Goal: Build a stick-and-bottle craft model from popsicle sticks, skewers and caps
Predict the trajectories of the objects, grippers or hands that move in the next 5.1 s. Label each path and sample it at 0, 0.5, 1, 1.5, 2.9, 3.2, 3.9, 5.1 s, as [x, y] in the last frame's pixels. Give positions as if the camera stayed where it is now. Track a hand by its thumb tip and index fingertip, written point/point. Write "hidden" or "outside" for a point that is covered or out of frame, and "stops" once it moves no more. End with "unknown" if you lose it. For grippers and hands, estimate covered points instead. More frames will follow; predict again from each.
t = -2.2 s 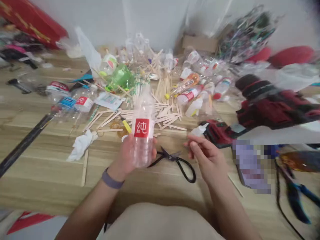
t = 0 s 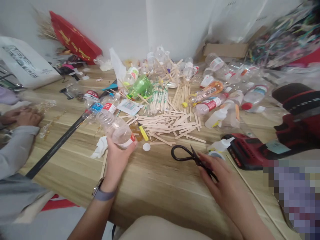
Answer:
black scissors: [196, 159] [211, 171] [203, 175] [197, 178] [211, 169] [214, 169] [208, 171] [191, 174]
wooden popsicle stick: hidden hidden hidden [165, 141] [179, 173] [179, 173] [178, 174] [173, 173]
right hand: [201, 166]/[196, 153] [210, 168]/[203, 161] [195, 168]/[193, 172] [185, 167]/[185, 174] [201, 167]/[200, 171] [208, 165]/[207, 167] [198, 166]/[194, 177] [189, 176]/[188, 177]

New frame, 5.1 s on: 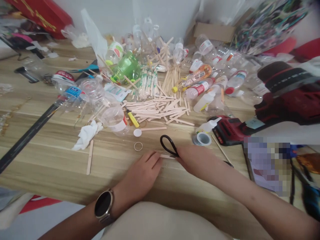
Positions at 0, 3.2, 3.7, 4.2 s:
black scissors: [182, 154] [172, 157] [183, 165] [179, 160]
left hand: [159, 167]/[163, 162] [161, 173]/[162, 169] [162, 174]/[164, 169] [161, 171]/[162, 167]
right hand: [180, 156]/[178, 157] [185, 171]/[181, 170] [183, 170]/[181, 173] [178, 163]/[180, 167]

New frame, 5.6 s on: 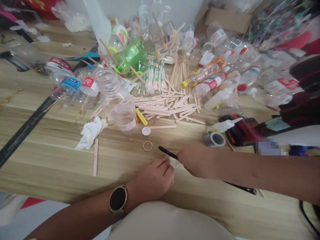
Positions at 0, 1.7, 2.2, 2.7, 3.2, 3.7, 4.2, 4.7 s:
black scissors: [193, 165] [195, 168] [196, 171] [197, 169] [198, 176] [185, 175] [190, 175] [194, 168]
wooden popsicle stick: [174, 161] [174, 160] [174, 160] [173, 159] [175, 161] [180, 159] [180, 154] [180, 150]
left hand: [175, 175]/[171, 172] [175, 176]/[171, 171] [174, 176]/[171, 172] [173, 176]/[171, 172] [172, 166]/[173, 164] [171, 171]/[173, 176] [169, 166]/[171, 169] [167, 166]/[171, 168]
right hand: [186, 170]/[189, 170] [187, 164]/[189, 173] [189, 166]/[189, 175] [192, 168]/[189, 174] [189, 165]/[189, 172] [194, 170]/[190, 174] [190, 166]/[182, 167] [188, 163]/[181, 165]

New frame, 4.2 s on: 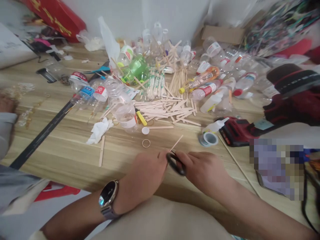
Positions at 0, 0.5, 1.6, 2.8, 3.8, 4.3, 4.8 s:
black scissors: [179, 165] [184, 160] [193, 155] [193, 164] [183, 164] [190, 155] [195, 165]
left hand: [162, 158]/[165, 161] [161, 158]/[165, 161] [166, 155]/[171, 151] [163, 155]/[167, 158] stops
right hand: [179, 157]/[174, 159] [177, 154]/[173, 158] [178, 151]/[175, 157] [174, 149]/[174, 165] [178, 151]/[174, 152] [177, 149]/[174, 156] [175, 150]/[181, 169]

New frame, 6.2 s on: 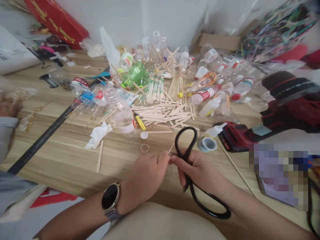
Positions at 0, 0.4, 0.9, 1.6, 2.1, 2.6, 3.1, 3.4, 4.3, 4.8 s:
black scissors: [190, 173] [193, 172] [192, 171] [181, 172] [188, 163] [194, 178] [195, 180] [190, 167] [193, 176] [181, 167]
left hand: [162, 160]/[166, 164] [173, 157]/[174, 161] [173, 158]/[167, 163] [166, 165]/[168, 166] [166, 166]/[168, 168] [165, 167]/[167, 169] [163, 165]/[166, 168] [165, 164]/[166, 167] [162, 164]/[165, 167] [164, 163]/[166, 165]
right hand: [169, 156]/[178, 180] [173, 160]/[178, 180] [175, 163]/[179, 184] [182, 162]/[178, 164] [177, 162]/[179, 176] [174, 161]/[178, 179] [174, 160]/[174, 175] [174, 161]/[174, 170] [174, 160]/[183, 183] [176, 159]/[174, 166]

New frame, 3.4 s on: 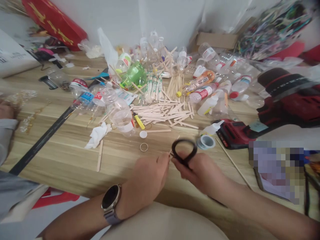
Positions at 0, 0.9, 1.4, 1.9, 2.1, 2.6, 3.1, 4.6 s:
black scissors: [188, 164] [191, 172] [180, 164] [192, 167] [193, 164] [192, 167] [188, 167] [189, 167]
wooden popsicle stick: [171, 151] [170, 149] [171, 148] [146, 127] [167, 138] [166, 144] [171, 145] [173, 148]
left hand: [164, 162]/[165, 165] [160, 162]/[164, 164] [163, 160]/[165, 163] [147, 137]/[149, 136] [163, 142]/[166, 142] [161, 144]/[168, 157] [167, 152]/[167, 164] [167, 157]/[169, 164]
right hand: [173, 158]/[172, 167] [172, 157]/[182, 179] [174, 156]/[173, 163] [174, 155]/[181, 177] [178, 156]/[183, 176] [175, 158]/[179, 170] [173, 157]/[176, 167] [174, 158]/[173, 164]

